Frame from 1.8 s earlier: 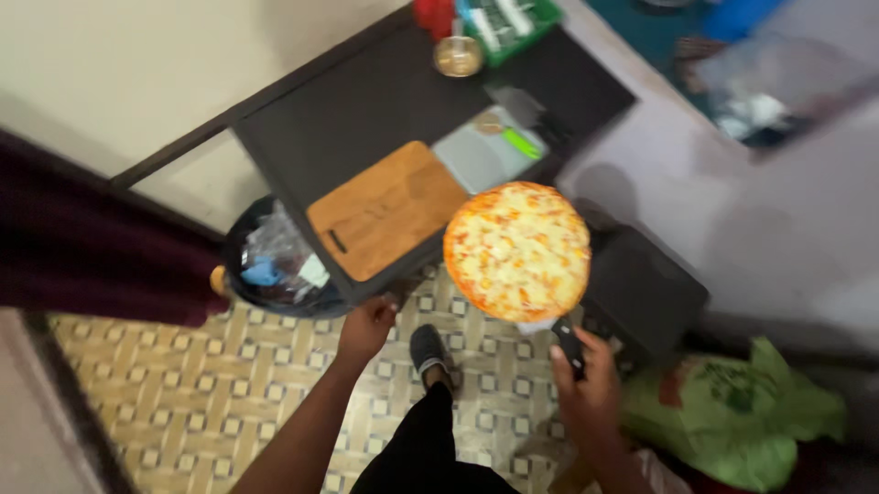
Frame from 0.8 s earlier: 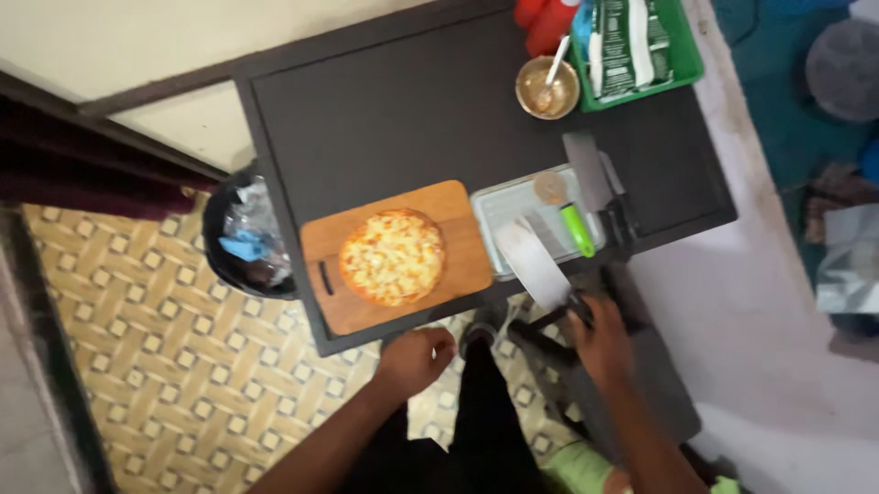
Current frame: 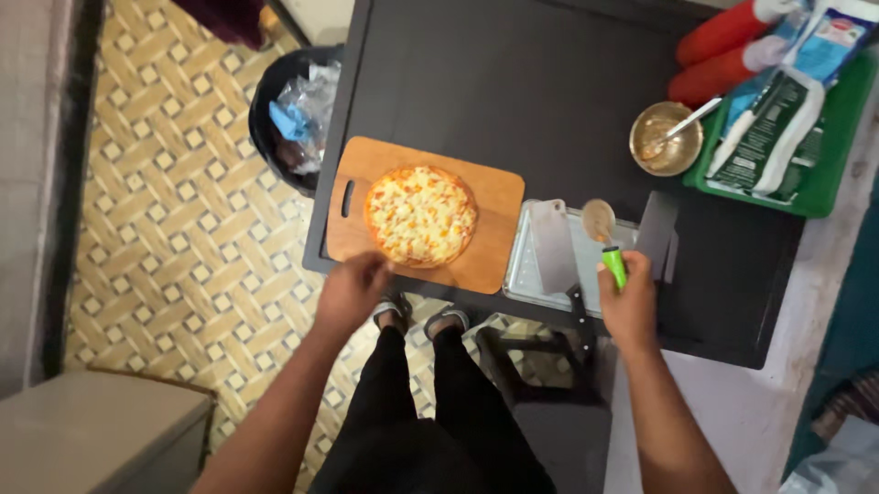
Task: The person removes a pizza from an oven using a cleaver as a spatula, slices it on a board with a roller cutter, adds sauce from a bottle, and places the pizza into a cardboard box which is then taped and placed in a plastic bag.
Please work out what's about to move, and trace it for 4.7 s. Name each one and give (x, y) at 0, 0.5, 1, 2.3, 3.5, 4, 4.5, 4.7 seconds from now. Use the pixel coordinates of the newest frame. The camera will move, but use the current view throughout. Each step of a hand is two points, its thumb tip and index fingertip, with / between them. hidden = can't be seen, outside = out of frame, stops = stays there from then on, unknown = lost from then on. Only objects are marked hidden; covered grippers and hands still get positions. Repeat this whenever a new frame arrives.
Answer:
green-handled pizza cutter: (607, 246) (469, 286) (447, 263) (416, 182) (450, 223) (490, 185) (492, 272) (485, 280)
left hand: (391, 266)/(383, 264) (370, 177)/(368, 179) (362, 180)/(366, 183) (365, 176)/(365, 168) (375, 157)/(379, 153) (362, 210)/(348, 208) (382, 170)/(369, 162) (366, 181)/(360, 172)
right hand: (603, 266)/(623, 257) (466, 304)/(482, 288) (444, 278)/(462, 271) (414, 202)/(425, 176) (453, 244)/(459, 220) (482, 199)/(495, 185) (486, 286)/(501, 265) (480, 295)/(496, 277)

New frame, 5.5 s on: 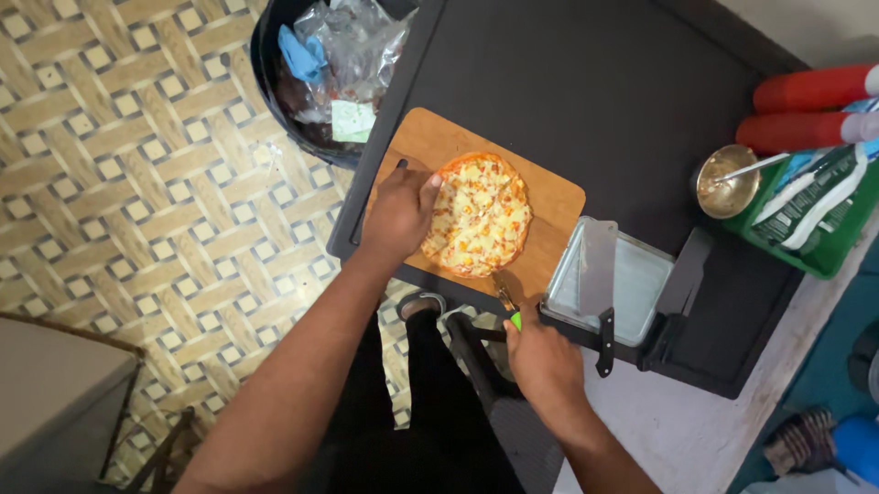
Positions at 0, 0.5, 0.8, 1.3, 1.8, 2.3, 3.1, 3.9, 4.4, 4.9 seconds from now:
green-handled pizza cutter: (511, 307) (491, 252) (477, 207) (469, 162) (543, 244) (542, 301) (483, 225) (605, 235) (602, 269) (624, 281)
left hand: (436, 179)/(436, 181) (434, 177)/(433, 181) (434, 180)/(430, 177) (432, 187)/(412, 155) (436, 187)/(396, 139) (444, 178)/(397, 120) (428, 184)/(385, 130) (412, 181)/(393, 135) (438, 233)/(443, 214) (603, 256)/(633, 247)
right hand: (509, 325)/(527, 308) (484, 267)/(502, 265) (469, 221)/(492, 215) (465, 181)/(488, 175) (531, 254)/(527, 249) (536, 314)/(553, 306) (481, 240)/(504, 238) (581, 260)/(601, 240) (597, 283)/(611, 275) (686, 225)/(717, 220)

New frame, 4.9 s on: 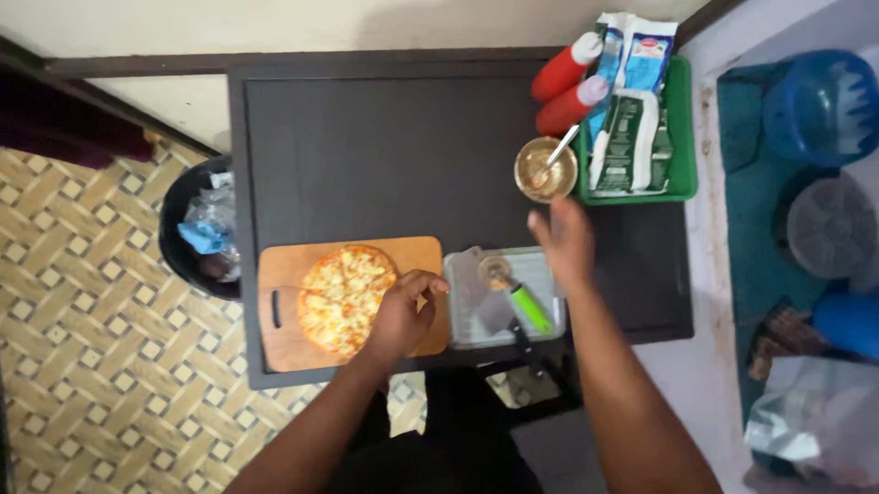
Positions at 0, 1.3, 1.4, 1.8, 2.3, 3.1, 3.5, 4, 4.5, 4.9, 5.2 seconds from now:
red sauce bottle with pale lilac cap: (570, 107) (355, 288) (348, 284) (332, 294) (362, 362) (348, 279) (370, 348) (357, 290) (374, 303) (375, 320) (417, 305)
left hand: (430, 299)/(443, 283) (297, 352)/(302, 332) (299, 345)/(305, 321) (298, 353)/(301, 338) (293, 354)/(303, 328) (289, 356)/(305, 333) (291, 351)/(293, 314) (290, 355)/(305, 329) (291, 357)/(303, 328) (289, 356)/(291, 319) (390, 324)/(376, 288)
right hand: (534, 221)/(558, 204) (347, 322)/(345, 279) (338, 313)/(337, 268) (324, 323)/(322, 283) (358, 390)/(359, 354) (351, 303)/(344, 266) (374, 371)/(365, 333) (363, 313)/(359, 277) (383, 325)/(376, 290) (382, 343)/(377, 302) (408, 320)/(430, 284)

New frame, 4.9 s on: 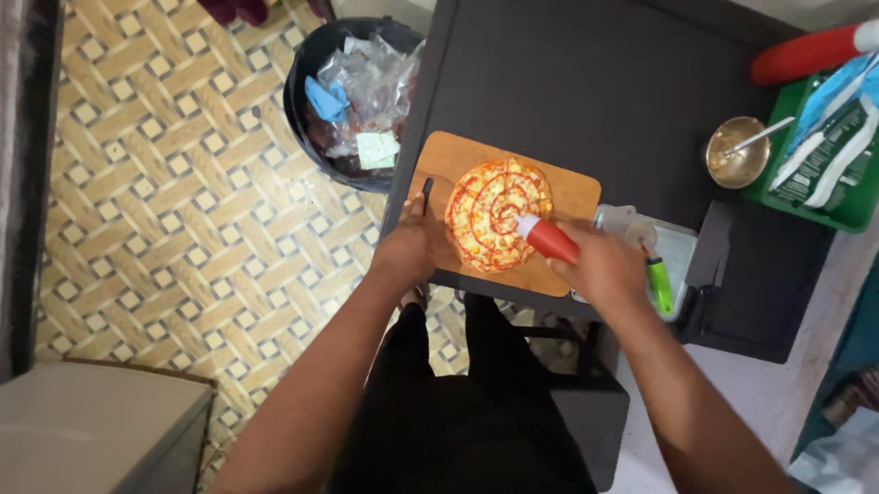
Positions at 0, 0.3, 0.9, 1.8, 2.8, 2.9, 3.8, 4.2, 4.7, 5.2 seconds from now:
red sauce bottle with pale lilac cap: (552, 240) (597, 239) (765, 76) (785, 80) stops
clear round plastic lid: hidden hidden outside outside outside outside outside outside outside (392, 287)
left hand: (422, 249)/(432, 213) (592, 247)/(579, 208) (784, 98)/(786, 69) outside outside outside (853, 248)/(843, 237) (853, 244)/(842, 233) (782, 254)/(776, 244) (346, 301)/(349, 283)
right hand: (550, 266)/(556, 224) (585, 251)/(616, 223) (839, 265)/(857, 251) outside outside outside outside/(877, 255) outside outside (546, 190)/(537, 185)

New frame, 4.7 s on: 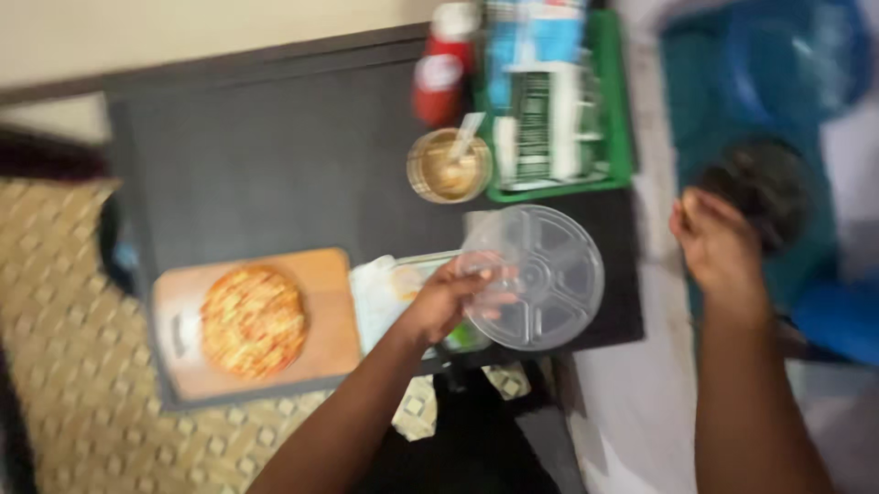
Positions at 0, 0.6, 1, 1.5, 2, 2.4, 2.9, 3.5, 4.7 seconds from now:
clear round plastic lid: (530, 277) (55, 490) outside outside outside (55, 493) (120, 419) (600, 261) (782, 191)
left hand: (485, 274)/(496, 258) (107, 482)/(120, 457) outside/(111, 471) outside/(120, 471) (116, 481)/(135, 451) (121, 472)/(140, 444) (145, 416)/(157, 389) (502, 245)/(528, 247) (713, 186)/(704, 171)
right hand: (691, 205)/(685, 202) (276, 292)/(273, 288) (261, 299)/(264, 293) (215, 313)/(218, 307) (198, 362)/(201, 352) (233, 356)/(224, 350) (308, 332)/(304, 321) (733, 215)/(739, 204) (861, 242)/(859, 238)

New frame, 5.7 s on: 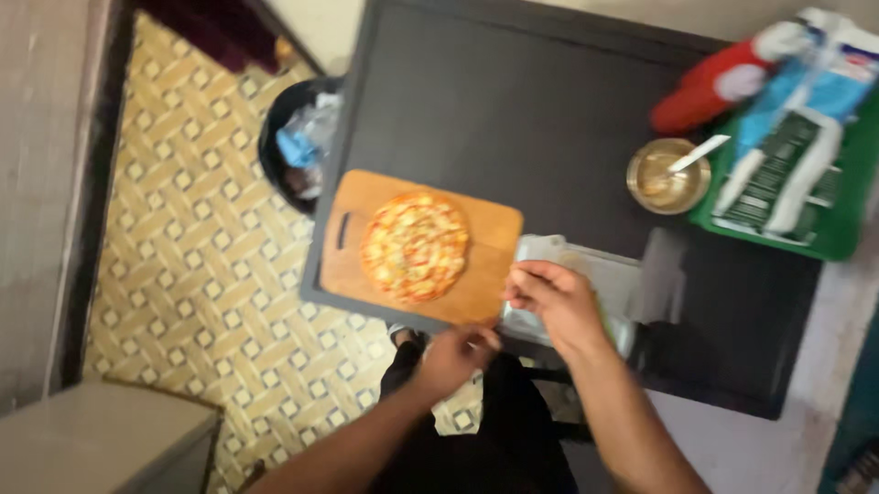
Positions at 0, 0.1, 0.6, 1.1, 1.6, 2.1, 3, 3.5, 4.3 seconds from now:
small cheese pizza: (415, 246) (415, 246) (415, 246) (415, 246) (415, 246) (415, 246) (284, 274) (53, 450) outside
wooden cutting board: (419, 247) (419, 247) (419, 247) (419, 247) (419, 247) (426, 245) (327, 263) (116, 400) outside
left hand: (488, 350)/(492, 344) (410, 312)/(415, 313) (323, 290)/(328, 289) (330, 288)/(337, 289) (331, 280)/(328, 268) (339, 265)/(328, 263) (168, 325)/(193, 312) outside outside
right hand: (523, 273)/(517, 269) (469, 276)/(464, 271) (451, 250)/(450, 244) (418, 260)/(419, 253) (452, 226)/(459, 219) (490, 295)/(498, 263) (415, 175)/(428, 141) (196, 316)/(169, 344) outside

